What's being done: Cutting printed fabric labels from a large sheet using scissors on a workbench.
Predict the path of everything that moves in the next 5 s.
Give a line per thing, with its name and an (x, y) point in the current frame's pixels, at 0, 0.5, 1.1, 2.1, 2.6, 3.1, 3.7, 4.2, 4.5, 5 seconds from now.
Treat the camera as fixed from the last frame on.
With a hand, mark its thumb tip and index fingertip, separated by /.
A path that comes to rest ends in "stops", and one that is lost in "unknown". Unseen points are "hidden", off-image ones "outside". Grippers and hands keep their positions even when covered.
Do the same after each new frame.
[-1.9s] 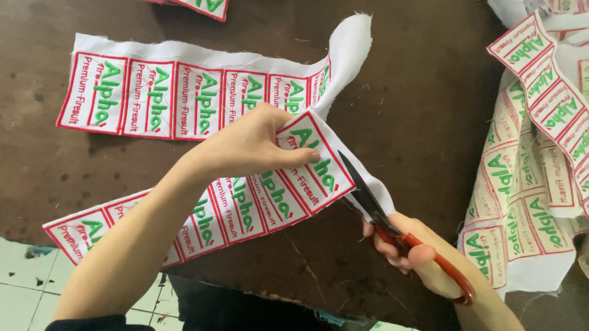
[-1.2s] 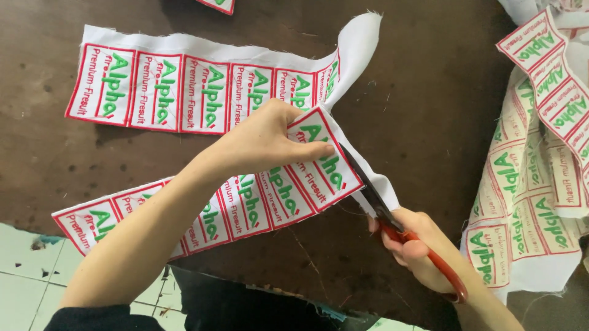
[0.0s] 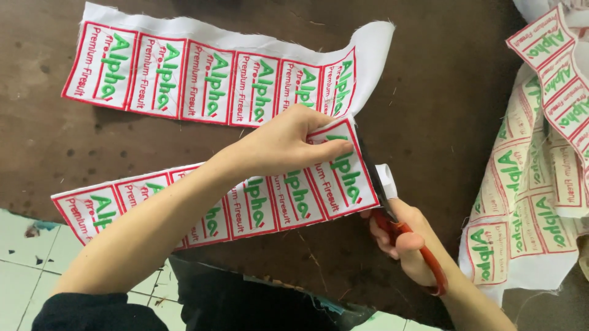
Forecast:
red-handled scissors: (390, 219) (388, 218) (388, 215) (439, 294) (527, 209) (477, 213) (436, 216) (399, 249) (401, 222) (407, 223)
trimmed strip of Alpha labels: (227, 207) (227, 213) (219, 223) (216, 283) (364, 255) (461, 205) outside stops
Alpha label strip with white margin: (210, 79) (210, 79) (210, 79) (210, 79) (210, 79) (210, 113) (225, 150) (218, 154) (253, 158) (261, 158)
left hand: (352, 148)/(317, 158) (354, 156)/(326, 168) (358, 167)/(335, 178) (361, 188)/(325, 188) (376, 146)/(367, 125) (281, 118)/(266, 69) (332, 102)/(326, 96) (344, 99)/(317, 114) (350, 111)/(333, 113) (351, 112)/(340, 120)
right hand: (420, 237)/(362, 224) (410, 237)/(360, 225) (412, 227)/(355, 215) outside/(396, 275) (469, 212)/(478, 196) unknown

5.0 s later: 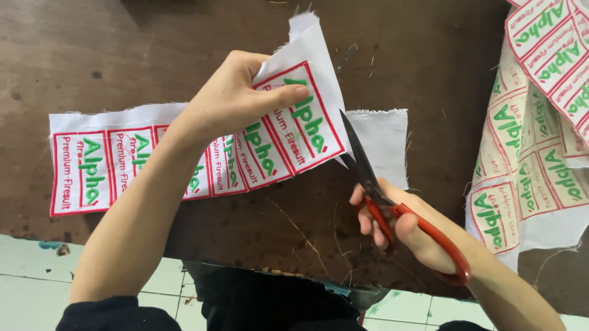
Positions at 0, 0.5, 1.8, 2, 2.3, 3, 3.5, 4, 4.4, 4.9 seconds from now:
red-handled scissors: (382, 200) (376, 195) (379, 196) (378, 194) (378, 192) (376, 192) (381, 188) (379, 191) (378, 188) (381, 185)
Alpha label strip with white margin: (208, 154) (205, 159) (205, 164) (205, 169) (201, 177) (191, 188) (187, 193) (204, 192) (206, 195) (214, 193)
left hand: (307, 93)/(300, 103) (305, 90)/(287, 111) (306, 93)/(291, 112) (307, 94)/(290, 116) (316, 103)/(292, 123) (328, 113)/(293, 131) (332, 118)/(305, 137) (336, 121)/(326, 139) (337, 127)/(334, 143) (339, 140)/(335, 153)
right hand: (411, 220)/(351, 207) (416, 219)/(350, 204) (411, 218)/(357, 204) (406, 217)/(360, 206) (402, 217)/(358, 202) (396, 218)/(358, 200) (399, 213)/(356, 192) (407, 229)/(360, 208) (410, 226)/(358, 201) (413, 211)/(356, 194)

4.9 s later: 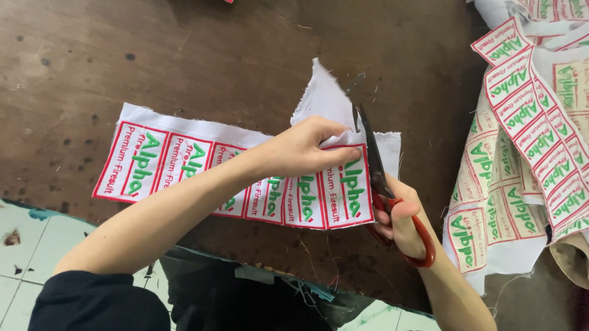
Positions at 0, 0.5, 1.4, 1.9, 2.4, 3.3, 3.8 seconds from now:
red-handled scissors: (384, 190) (387, 194) (441, 190) (365, 243) (385, 239) (342, 319) (333, 305)
Alpha label strip with white margin: (241, 175) (242, 173) (262, 181) (262, 181) (262, 181) (356, 199) (352, 190)
white fabric scrap: (339, 115) (339, 115) (351, 125) (333, 106) (259, 110) (19, 123) (19, 123)
left hand: (348, 149)/(342, 161) (348, 147)/(343, 158) (354, 135)/(345, 164) (307, 93)/(312, 90) unknown
right hand: (415, 211)/(357, 200) (427, 230)/(358, 201) (496, 193)/(403, 182) (340, 261)/(339, 203) (368, 254)/(359, 211) outside/(324, 327) (355, 328)/(316, 316)

